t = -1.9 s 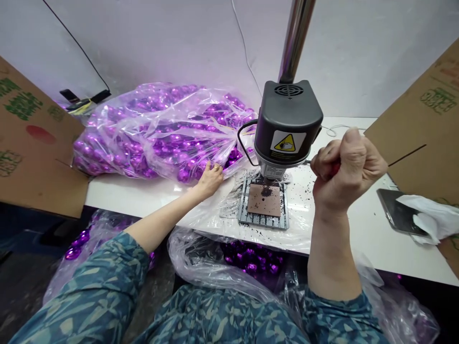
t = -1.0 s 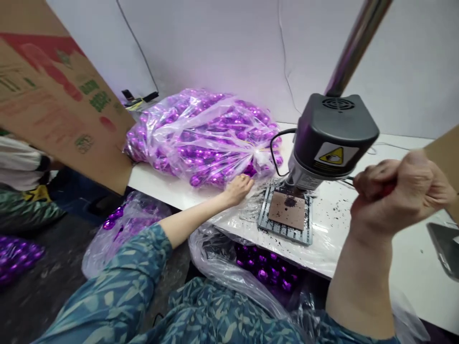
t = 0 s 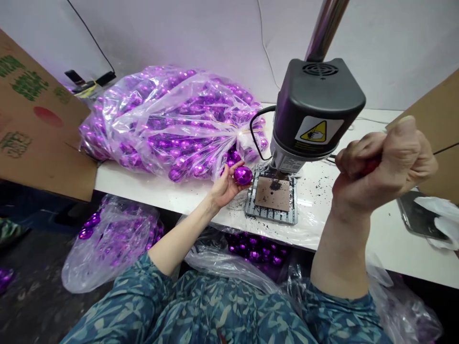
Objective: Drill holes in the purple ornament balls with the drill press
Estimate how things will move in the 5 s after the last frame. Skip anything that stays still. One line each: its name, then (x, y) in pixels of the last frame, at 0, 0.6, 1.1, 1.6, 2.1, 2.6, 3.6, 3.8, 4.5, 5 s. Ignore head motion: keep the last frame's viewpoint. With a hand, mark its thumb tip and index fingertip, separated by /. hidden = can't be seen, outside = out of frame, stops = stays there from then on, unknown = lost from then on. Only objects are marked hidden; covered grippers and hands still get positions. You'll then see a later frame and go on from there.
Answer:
drill press lever with red grip: (361, 164) (361, 169) (362, 170) (363, 171) (361, 172) (345, 179) (362, 169) stops
shiny purple ornament ball: (242, 176) (259, 182) (268, 185) (273, 189) (274, 191) (274, 191) (268, 193) (263, 236) hidden hidden
shiny purple ornament ball: hidden hidden hidden hidden hidden hidden hidden hidden (235, 159) (257, 181)
left hand: (232, 160)/(245, 164) (257, 181)/(255, 171) (272, 193)/(269, 177) (274, 199)/(273, 182) (277, 199)/(274, 183) (277, 200)/(273, 184) (274, 203)/(266, 188) (270, 247)/(266, 225) (237, 166)/(239, 158) (257, 176)/(258, 177)
right hand: (405, 121)/(365, 163) (412, 122)/(365, 163) (429, 124)/(360, 167) (430, 138)/(360, 168) (401, 135)/(356, 172) (385, 173)/(337, 191) (402, 131)/(352, 170) (414, 125)/(358, 164) (405, 131)/(356, 168) (404, 134)/(355, 168)

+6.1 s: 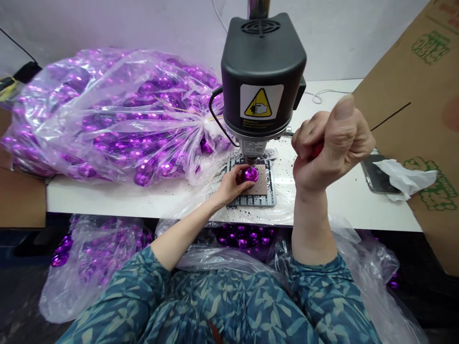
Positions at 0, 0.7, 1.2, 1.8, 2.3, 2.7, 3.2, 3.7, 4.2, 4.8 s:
drill press lever with red grip: (314, 148) (304, 153) (300, 162) (315, 136) (314, 137) (315, 136) (316, 137) (316, 140) (316, 142) (301, 159)
shiny purple ornament ball: (251, 175) (251, 176) (251, 176) (244, 192) hidden hidden hidden hidden hidden hidden
shiny purple ornament ball: (207, 145) (207, 145) (207, 145) (207, 145) (203, 143) (210, 144) (226, 167) (244, 171) (250, 175) (249, 175)
left hand: (255, 182)/(249, 168) (254, 184)/(249, 169) (254, 184)/(249, 169) (253, 202)/(245, 188) (209, 153)/(212, 146) (213, 153)/(215, 140) (227, 162)/(226, 157) (248, 173)/(242, 164) (253, 185)/(248, 169) (253, 184)/(248, 169)
right hand: (340, 113)/(304, 146) (328, 137)/(298, 166) (311, 162)/(291, 178) (345, 77)/(309, 136) (344, 78)/(308, 136) (346, 79)/(309, 136) (350, 82)/(310, 135) (357, 81)/(310, 139) (346, 94)/(306, 143) (319, 152)/(293, 172)

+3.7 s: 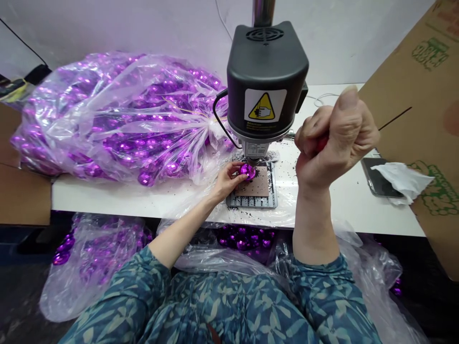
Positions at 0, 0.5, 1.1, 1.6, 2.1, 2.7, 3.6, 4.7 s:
drill press lever with red grip: (318, 142) (318, 145) (303, 161) (301, 165) (320, 123) (319, 123) (319, 129) (318, 138)
shiny purple ornament ball: (247, 172) (252, 177) (251, 177) (252, 177) (240, 213) hidden hidden hidden
shiny purple ornament ball: hidden hidden hidden hidden hidden hidden (239, 170) (252, 176)
left hand: (250, 175)/(244, 165) (255, 186)/(250, 170) (254, 186)/(249, 171) (254, 186)/(250, 171) (253, 218)/(247, 203) (212, 150)/(215, 143) (240, 167)/(240, 163) (257, 182)/(252, 170)
right hand: (358, 88)/(312, 141) (347, 99)/(308, 146) (321, 155)/(295, 174) (312, 160)/(296, 182) (346, 50)/(314, 114) (351, 48)/(313, 116) (368, 63)/(313, 125) (353, 75)/(312, 134)

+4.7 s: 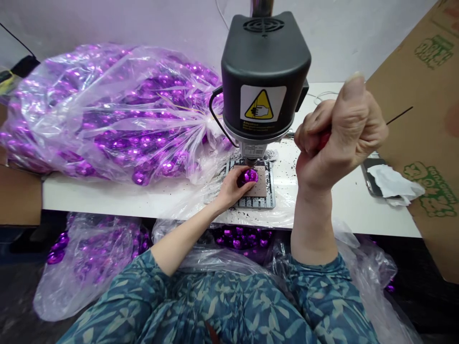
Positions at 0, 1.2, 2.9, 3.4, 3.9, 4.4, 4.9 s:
drill press lever with red grip: (319, 140) (300, 166) (319, 134) (319, 138) (318, 142) (318, 143) (318, 146)
shiny purple ornament ball: hidden hidden hidden (229, 168) (241, 173) (248, 172) (250, 174)
left hand: (255, 182)/(250, 169) (254, 183)/(249, 169) (215, 144)/(215, 137) (226, 161)/(229, 159) (244, 173)/(237, 163) (251, 180)/(245, 165) (254, 184)/(248, 168)
right hand: (361, 70)/(313, 135) (310, 169)/(295, 184) (353, 71)/(314, 130) (355, 74)/(314, 133) (365, 79)/(316, 138) (352, 83)/(316, 140) (348, 89)/(313, 143)

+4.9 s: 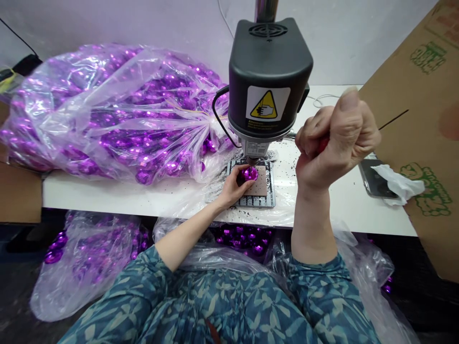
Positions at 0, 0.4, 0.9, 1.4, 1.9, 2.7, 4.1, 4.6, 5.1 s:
drill press lever with red grip: (319, 144) (312, 154) (303, 162) (305, 158) (320, 130) (319, 136) (309, 157) (302, 164) (315, 148)
shiny purple ornament ball: (251, 174) (252, 176) (251, 176) (252, 175) (238, 235) hidden hidden hidden hidden
shiny purple ornament ball: (209, 145) (209, 145) (209, 145) (209, 145) (209, 145) (209, 151) (250, 176) stops
left hand: (255, 183)/(249, 168) (256, 185)/(249, 169) (255, 185)/(249, 170) (257, 184)/(249, 169) (244, 219)/(240, 206) (218, 155)/(215, 142) (254, 184)/(249, 169) stops
right hand: (347, 92)/(314, 142) (339, 118)/(310, 157) (317, 155)/(295, 175) (319, 145)/(301, 172) (347, 68)/(314, 123) (351, 79)/(317, 135) (336, 126)/(304, 161) (316, 159)/(300, 176) (337, 106)/(307, 150)

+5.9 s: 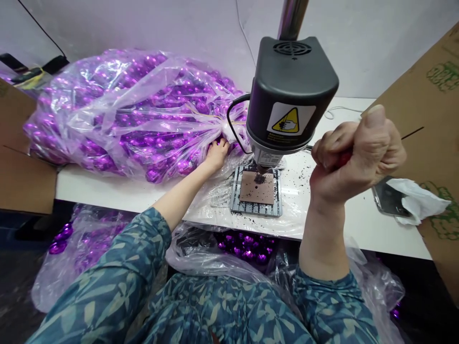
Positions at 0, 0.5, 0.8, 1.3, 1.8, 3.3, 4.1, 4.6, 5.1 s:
drill press lever with red grip: (339, 157) (339, 160) (339, 160) (338, 162) (338, 164) (317, 176) (346, 134) (343, 137) (343, 140)
shiny purple ornament ball: (221, 145) (233, 170) (243, 174) (255, 177) (263, 184) (263, 184) (238, 198) hidden hidden
left hand: (224, 155)/(230, 145) (226, 157)/(234, 159) (239, 165)/(242, 163) (256, 178)/(249, 170) (261, 193)/(257, 177) (263, 189)/(257, 178) (233, 187)/(239, 185) (243, 216)/(248, 206) (220, 157)/(223, 151)
right hand: (377, 108)/(335, 156) (375, 114)/(333, 159) (375, 116)/(336, 159) (375, 120)/(333, 161) (374, 125)/(331, 165) (327, 178)/(307, 192) (370, 76)/(343, 126) (376, 79)/(347, 132) (381, 80)/(337, 132)

